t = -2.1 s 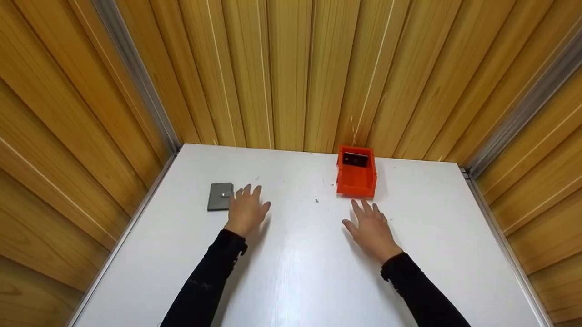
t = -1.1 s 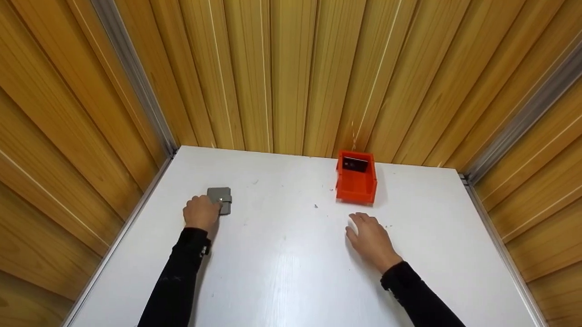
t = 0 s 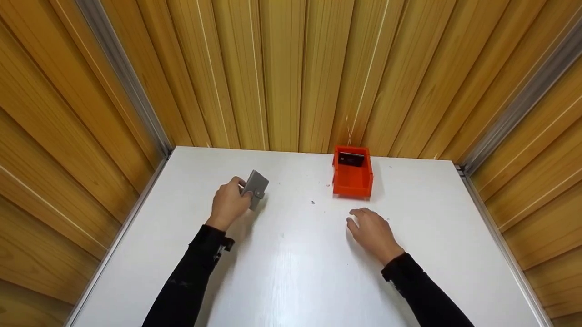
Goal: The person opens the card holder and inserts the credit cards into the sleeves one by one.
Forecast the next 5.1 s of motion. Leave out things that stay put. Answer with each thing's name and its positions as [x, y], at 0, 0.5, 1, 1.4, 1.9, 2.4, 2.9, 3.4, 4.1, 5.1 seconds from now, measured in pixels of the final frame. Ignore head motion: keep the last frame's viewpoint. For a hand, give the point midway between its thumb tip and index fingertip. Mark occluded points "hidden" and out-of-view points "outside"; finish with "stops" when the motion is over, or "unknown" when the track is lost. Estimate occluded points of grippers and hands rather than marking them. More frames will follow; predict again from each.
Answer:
gray card holder: [256, 189] [293, 194] [315, 203] [322, 212] [320, 216] [318, 216] [319, 215] [316, 212] [319, 214] [319, 221]
left hand: [253, 193] [290, 198] [311, 211] [321, 220] [321, 224] [320, 223] [320, 222] [315, 219] [317, 219] [315, 224]
right hand: [354, 220] [349, 221] [332, 218] [330, 224] [333, 226] [332, 225] [332, 224] [342, 220] [343, 218] [337, 220]

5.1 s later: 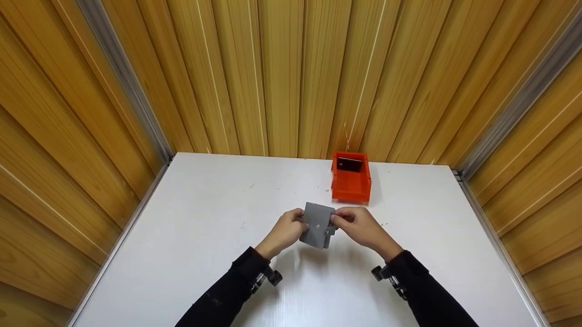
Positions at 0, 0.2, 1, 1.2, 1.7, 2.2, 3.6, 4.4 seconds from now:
gray card holder: [317, 225] [318, 226] [318, 231] [319, 232] [329, 233] [324, 235] [316, 247] [316, 250]
left hand: [314, 228] [314, 229] [316, 232] [317, 231] [314, 223] [312, 226] [300, 236] [298, 237]
right hand: [335, 224] [337, 225] [336, 230] [338, 230] [344, 231] [343, 230] [347, 240] [346, 245]

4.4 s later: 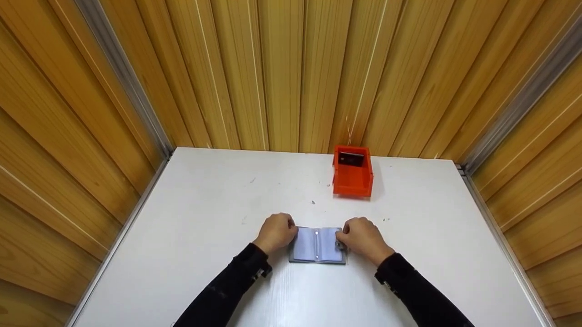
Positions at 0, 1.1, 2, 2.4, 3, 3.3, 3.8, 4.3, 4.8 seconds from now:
left hand: [299, 233] [299, 234] [301, 234] [301, 233] [301, 231] [301, 231] [300, 244] [301, 249] [299, 249]
right hand: [348, 240] [343, 236] [340, 232] [331, 228] [316, 229] [312, 231] [314, 231] [331, 229] [345, 227]

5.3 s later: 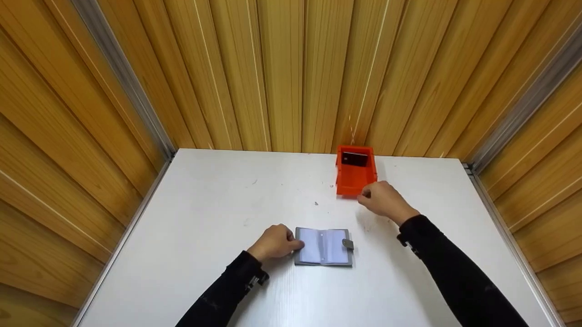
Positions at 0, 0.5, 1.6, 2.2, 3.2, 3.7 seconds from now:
right hand: [366, 204] [373, 178] [371, 162] [372, 162] [370, 158] [371, 156]

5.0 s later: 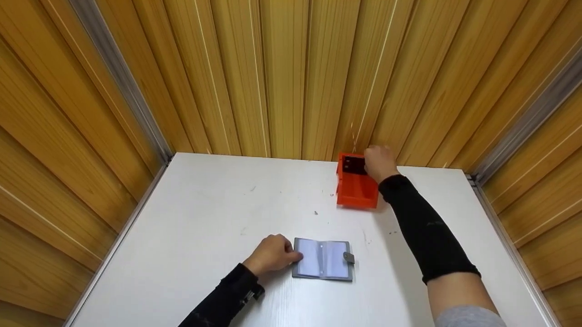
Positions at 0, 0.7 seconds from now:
black credit card: [355, 165] [359, 154]

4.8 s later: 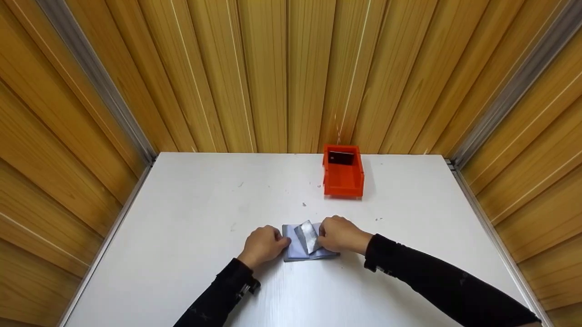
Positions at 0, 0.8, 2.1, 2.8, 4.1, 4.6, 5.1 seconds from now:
right hand: [328, 247] [325, 248] [320, 250] [316, 253] [335, 230] stops

